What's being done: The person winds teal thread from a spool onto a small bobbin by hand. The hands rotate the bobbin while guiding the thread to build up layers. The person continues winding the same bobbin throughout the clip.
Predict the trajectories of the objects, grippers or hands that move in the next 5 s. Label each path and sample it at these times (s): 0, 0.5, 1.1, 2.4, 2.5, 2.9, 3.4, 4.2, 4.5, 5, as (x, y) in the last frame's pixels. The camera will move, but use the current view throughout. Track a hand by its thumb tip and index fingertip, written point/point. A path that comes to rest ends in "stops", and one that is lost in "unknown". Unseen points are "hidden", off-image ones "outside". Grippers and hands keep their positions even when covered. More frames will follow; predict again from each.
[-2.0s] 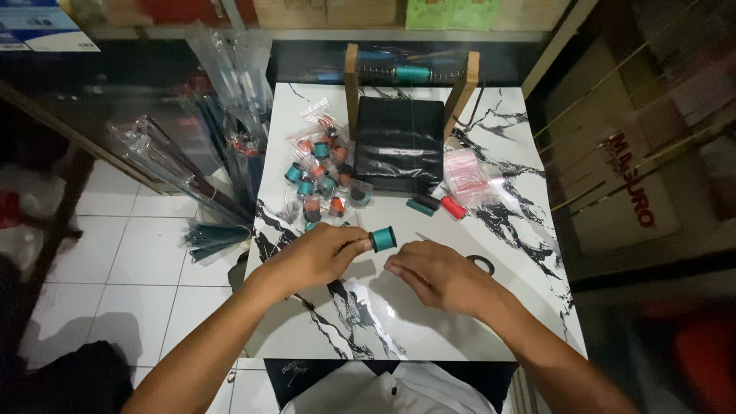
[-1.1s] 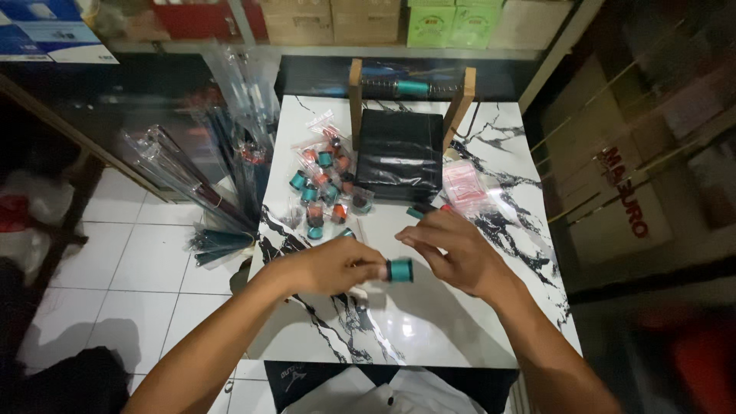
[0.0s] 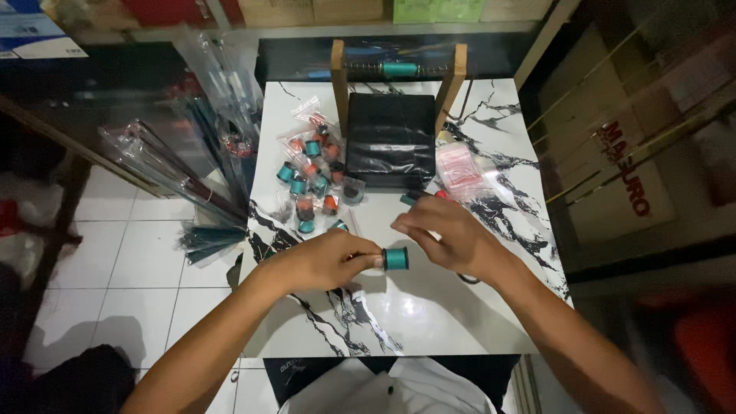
small black bobbin with teal thread: (394, 259) (390, 265) (392, 279) (378, 240) (371, 234) (384, 258) (387, 263) (377, 259) (397, 280) (388, 291)
left hand: (369, 260)/(377, 271) (364, 263)/(374, 274) (367, 280)/(380, 286) (354, 242)/(368, 247) (350, 237)/(361, 243) (358, 261)/(374, 269) (361, 264)/(377, 271) (356, 261)/(367, 268) (370, 282)/(387, 284) (366, 294)/(379, 304)
right hand: (403, 230)/(393, 227) (408, 246)/(392, 243) (407, 244)/(398, 242) (396, 266)/(391, 267) (392, 273)/(390, 275) (400, 257)/(392, 260) (397, 252)/(384, 250) (391, 298)/(396, 304) (401, 260)/(395, 256) (407, 270)/(399, 271)

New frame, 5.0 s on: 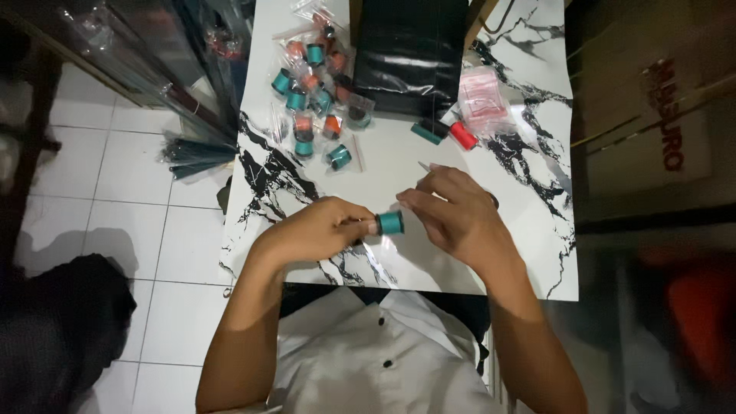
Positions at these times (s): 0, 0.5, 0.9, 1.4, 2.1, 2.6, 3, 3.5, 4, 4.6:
small black bobbin with teal thread: (390, 223) (376, 205) (372, 167) (385, 171) (387, 150) (391, 130) (401, 145) (403, 154) (396, 163) (391, 169)
left hand: (366, 224)/(378, 236) (355, 210)/(368, 216) (349, 174)/(363, 179) (361, 172)/(369, 185) (370, 153)/(347, 164) (368, 130)/(380, 144) (377, 140)/(390, 160) (378, 149)/(382, 170) (371, 159)/(375, 180) (360, 165)/(377, 180)
right hand: (413, 202)/(405, 203) (400, 213)/(388, 208) (387, 222)/(395, 228) (401, 186)/(401, 194) (403, 196)/(397, 197) (395, 179)/(391, 184) (406, 156)/(397, 154) (405, 159)/(395, 154) (404, 131)/(390, 132) (393, 139)/(386, 140)

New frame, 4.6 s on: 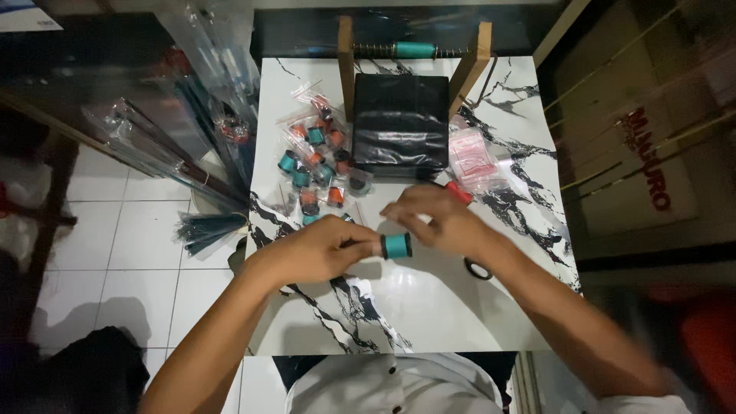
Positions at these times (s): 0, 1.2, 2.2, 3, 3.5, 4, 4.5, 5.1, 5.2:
small black bobbin with teal thread: (396, 246) (386, 231) (391, 242) (378, 230) (379, 232) (384, 252) (385, 249) (385, 236) (382, 235)
left hand: (367, 246)/(383, 256) (359, 232)/(375, 233) (366, 242)/(380, 247) (359, 242)/(372, 238) (364, 246)/(374, 243) (363, 259)/(375, 256) (364, 254)/(379, 251) (366, 242)/(375, 241) (364, 242)/(372, 240)
right hand: (395, 218)/(388, 219) (386, 243)/(382, 246) (398, 214)/(385, 220) (396, 270)/(391, 273) (399, 272)/(393, 273) (401, 284)/(390, 283) (407, 272)/(398, 273) (398, 281)/(393, 283) (403, 281)/(404, 284)

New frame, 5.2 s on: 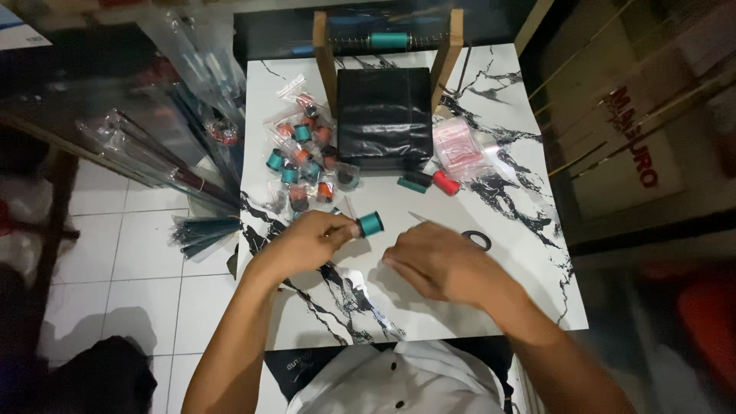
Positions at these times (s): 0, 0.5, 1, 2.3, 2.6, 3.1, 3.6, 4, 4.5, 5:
small black bobbin with teal thread: (369, 224) (368, 222) (368, 222) (385, 252) (378, 234) (388, 251) (389, 250) (376, 244) (364, 231) (368, 230)
left hand: (351, 231)/(360, 230) (345, 230)/(357, 230) (346, 229)/(360, 230) (363, 255)/(375, 261) (356, 237)/(367, 246) (364, 251)/(377, 259) (364, 251)/(378, 256) (352, 243)/(363, 251) (341, 235)/(356, 236) (346, 234)/(360, 234)
right hand: (388, 265)/(390, 269) (391, 259)/(382, 258) (388, 273)/(379, 273) (406, 233)/(387, 234) (392, 268)/(388, 268) (396, 234)/(386, 235) (401, 214)/(389, 210) (393, 267)/(405, 275) (386, 270)/(383, 273) (383, 279)/(380, 284)

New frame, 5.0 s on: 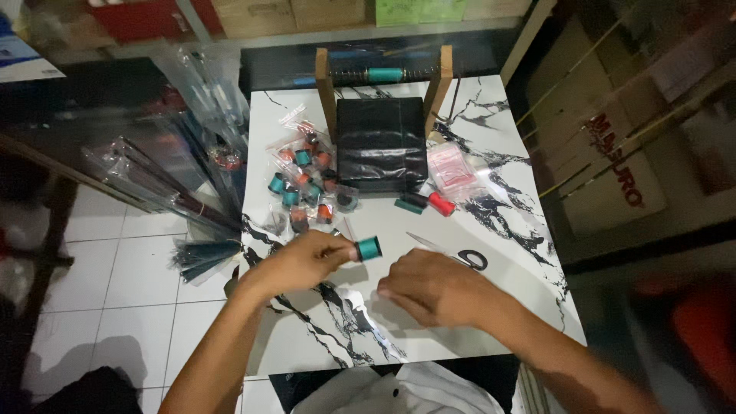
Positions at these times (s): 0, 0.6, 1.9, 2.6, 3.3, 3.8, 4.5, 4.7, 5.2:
small black bobbin with teal thread: (368, 248) (373, 258) (378, 295) (389, 296) (383, 279) (390, 278) (381, 259) (386, 261) (385, 264)
left hand: (347, 253)/(360, 252) (346, 265)/(361, 268) (355, 296)/(370, 299) (369, 303)/(382, 305) (365, 289)/(379, 286) (371, 284)/(382, 289) (367, 266)/(378, 270) (374, 267)/(381, 269) (370, 273)/(378, 272)
right hand: (384, 295)/(381, 299) (404, 270)/(395, 274) (383, 262)/(385, 270) (384, 274)/(376, 268) (386, 246)/(380, 249) (387, 248)/(379, 248) (391, 259)/(385, 260) stops

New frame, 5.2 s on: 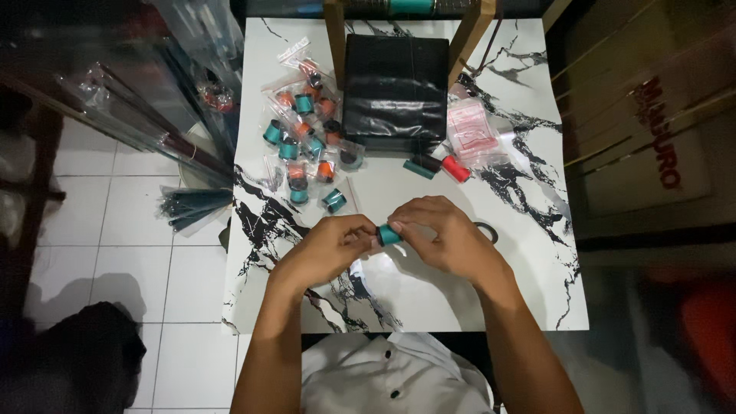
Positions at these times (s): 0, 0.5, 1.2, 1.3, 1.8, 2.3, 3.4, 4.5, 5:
small black bobbin with teal thread: (389, 235) (393, 234) (399, 258) (395, 256) (386, 228) (367, 215) (376, 219) (391, 217) (393, 236)
left hand: (371, 243)/(379, 242) (376, 244)/(386, 240) (376, 264)/(386, 260) (377, 262)/(386, 256) (366, 239)/(375, 231) (349, 221)/(359, 216) (357, 222)/(367, 225) (367, 220)/(377, 225) (377, 241)/(375, 260)
right hand: (394, 226)/(384, 227) (404, 224)/(393, 222) (407, 210)/(398, 210) (401, 218)/(393, 222) (399, 228)/(400, 230) (383, 258)/(381, 259) (399, 251)/(402, 259) (411, 227)/(406, 231) (405, 218)/(394, 215)

